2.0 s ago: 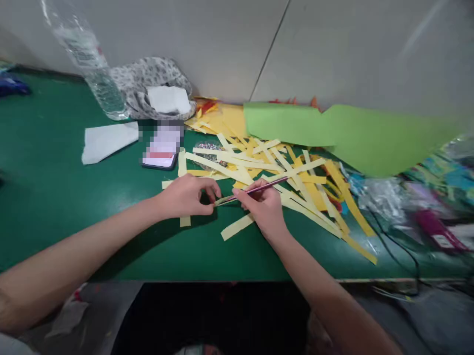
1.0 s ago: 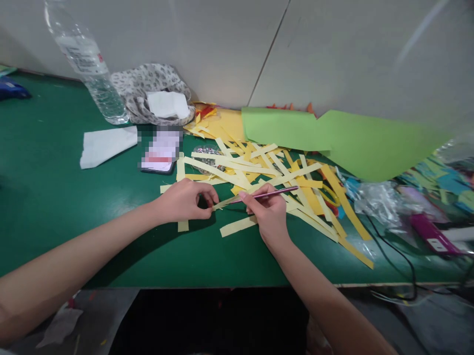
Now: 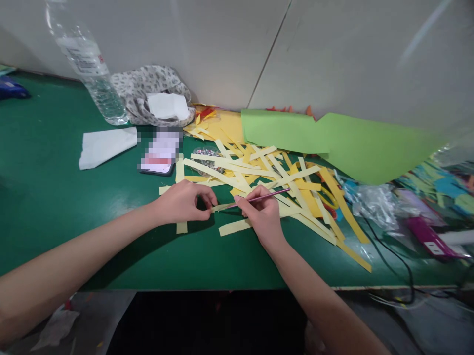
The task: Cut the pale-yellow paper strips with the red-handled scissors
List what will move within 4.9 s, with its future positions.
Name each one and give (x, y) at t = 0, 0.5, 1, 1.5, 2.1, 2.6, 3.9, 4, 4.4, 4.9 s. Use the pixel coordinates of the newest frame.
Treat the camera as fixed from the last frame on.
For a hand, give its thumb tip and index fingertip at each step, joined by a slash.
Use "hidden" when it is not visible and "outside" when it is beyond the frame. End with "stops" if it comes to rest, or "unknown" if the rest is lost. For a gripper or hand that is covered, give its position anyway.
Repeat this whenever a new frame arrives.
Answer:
pink tweezers: (258, 199) (253, 200) (255, 201) (254, 202) (255, 202) (257, 202) (252, 235) (254, 234) (249, 233) (250, 233)
pale-yellow paper strip: (228, 205) (224, 206) (225, 207) (225, 207) (226, 207) (226, 207) (242, 193) stops
left hand: (207, 213)/(215, 208) (207, 213)/(215, 208) (208, 212)/(215, 208) (208, 213)/(215, 208) (208, 212)/(214, 207) (209, 213)/(215, 208) (213, 207)/(211, 199) stops
right hand: (236, 196)/(250, 203) (228, 199)/(242, 206) (231, 200)/(243, 208) (231, 200)/(243, 208) (231, 200)/(245, 208) (231, 200)/(245, 208) (229, 221)/(240, 230) stops

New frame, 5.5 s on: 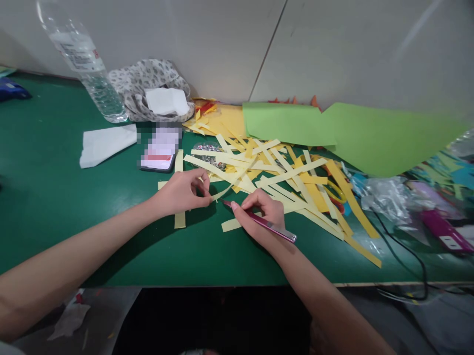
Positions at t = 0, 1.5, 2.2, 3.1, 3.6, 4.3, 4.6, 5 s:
pink tweezers: (261, 222) (249, 227) (274, 204) (254, 179) (271, 176) (273, 182) (266, 183) (243, 163)
pale-yellow paper strip: (238, 179) (236, 168) (245, 169) (245, 169) hidden hidden hidden hidden
left hand: (210, 200)/(205, 192) (210, 182)/(208, 180) (222, 208)/(224, 191) (225, 225)/(245, 213) (222, 208)/(236, 190) (222, 207)/(238, 195) (221, 206)/(237, 196) (223, 207)/(233, 201)
right hand: (233, 203)/(245, 213) (229, 214)/(240, 219) (250, 192)/(262, 199) (268, 180)/(265, 166) (269, 176)/(265, 168) (282, 174)/(260, 183) (268, 179)/(272, 162) (241, 166)/(233, 151)

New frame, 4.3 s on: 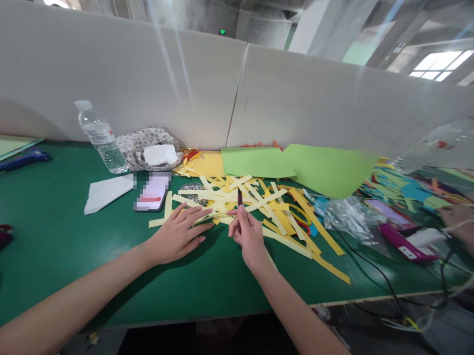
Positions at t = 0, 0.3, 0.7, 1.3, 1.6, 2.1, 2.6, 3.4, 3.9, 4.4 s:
pink tweezers: (240, 212) (237, 213) (218, 198) (188, 173) stops
folded golden-yellow paper strip: hidden hidden hidden hidden hidden hidden hidden hidden (247, 172) (251, 201)
left hand: (201, 237)/(214, 226) (200, 237)/(213, 226) (201, 237)/(210, 232) (198, 233)/(206, 231) (199, 231)/(206, 229) (199, 232)/(207, 229) (199, 233)/(207, 230) (199, 229)/(208, 223) (229, 187)/(227, 191) (232, 210)/(234, 201)
right hand: (241, 206)/(228, 214) (233, 210)/(238, 196) (214, 201)/(207, 190) (288, 193)/(283, 183) (301, 202)/(303, 197) (276, 179)/(278, 170) (267, 192)/(267, 180) (272, 189)/(271, 178) (271, 192)/(269, 183) (275, 193)/(278, 189)

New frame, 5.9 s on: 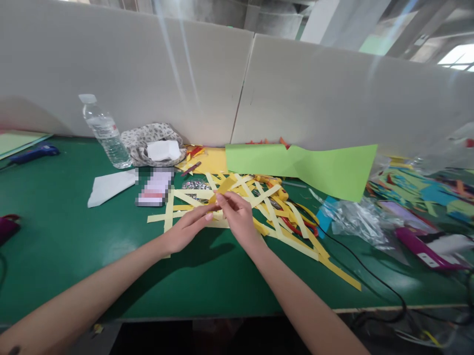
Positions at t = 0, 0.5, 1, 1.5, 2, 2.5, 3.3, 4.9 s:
red-and-yellow-handled scissors: (294, 220) (294, 220) (294, 220) (294, 220) (294, 220) (294, 220) (294, 220) (276, 210)
folded golden-yellow paper strip: (223, 188) (198, 196) (195, 200) (200, 203) (200, 203) (198, 199) (189, 194) (192, 197)
left hand: (212, 215)/(222, 207) (205, 201)/(211, 198) (202, 200)/(199, 194) (197, 194)/(193, 196) (196, 194)/(195, 195) (192, 189)/(191, 191) (202, 200)/(197, 204) (205, 201)/(198, 206)
right hand: (218, 196)/(217, 200) (204, 208)/(207, 217) (203, 210)/(207, 203) (205, 208)/(206, 208) (204, 209)/(206, 209) (207, 212)/(208, 204) (248, 201)/(247, 198) (286, 217)/(286, 198)

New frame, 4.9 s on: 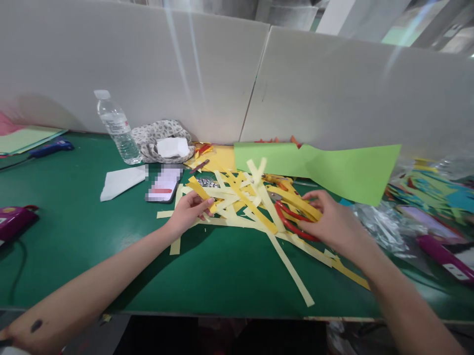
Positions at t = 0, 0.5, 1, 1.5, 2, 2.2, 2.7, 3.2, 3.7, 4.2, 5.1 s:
red-and-yellow-handled scissors: (288, 210) (258, 183) (247, 185) (237, 182) (220, 182) (225, 183) (214, 181) (222, 187) (245, 185) (227, 200) (231, 195)
folded golden-yellow paper strip: (202, 194) (204, 195) (205, 194) (214, 203) (204, 212) (203, 213) (193, 198) (200, 205) (200, 192) (207, 197) (209, 195)
left hand: (216, 199)/(208, 204) (216, 200)/(211, 203) (216, 199)/(211, 202) (223, 209)/(224, 206) (218, 208)/(218, 210) (220, 210)/(219, 209) (211, 198)/(212, 197) (218, 204)/(218, 204) (212, 197)/(209, 200) (205, 189)/(203, 193) (204, 186)/(203, 188)
right hand: (299, 218)/(299, 198) (259, 198)/(255, 185) (256, 193)/(259, 171) (238, 194)/(249, 176) (244, 188)/(242, 179) (262, 179)/(259, 176) (266, 181)/(276, 169) (222, 213)/(229, 184) (230, 197)/(241, 182) (216, 214)/(224, 194) (217, 210)/(228, 191)

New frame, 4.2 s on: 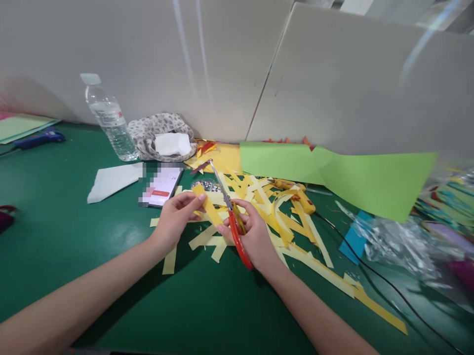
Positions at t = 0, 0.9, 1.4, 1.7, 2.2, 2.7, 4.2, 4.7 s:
red-and-yellow-handled scissors: (233, 215) (239, 209) (246, 208) (239, 211) (234, 216) (229, 219) stops
folded golden-yellow paper strip: (208, 207) (210, 205) (222, 198) (218, 200) (204, 190) stops
left hand: (206, 197)/(204, 202) (205, 195)/(204, 196) (221, 215)/(219, 215) (219, 215)/(218, 213) (211, 201)/(208, 201) stops
right hand: (218, 229)/(229, 203) (220, 225)/(233, 200) (224, 223)/(238, 198) (220, 226)/(235, 200) (224, 224)/(239, 197) (223, 230)/(233, 200) (221, 229)/(234, 209) (222, 228)/(234, 209)

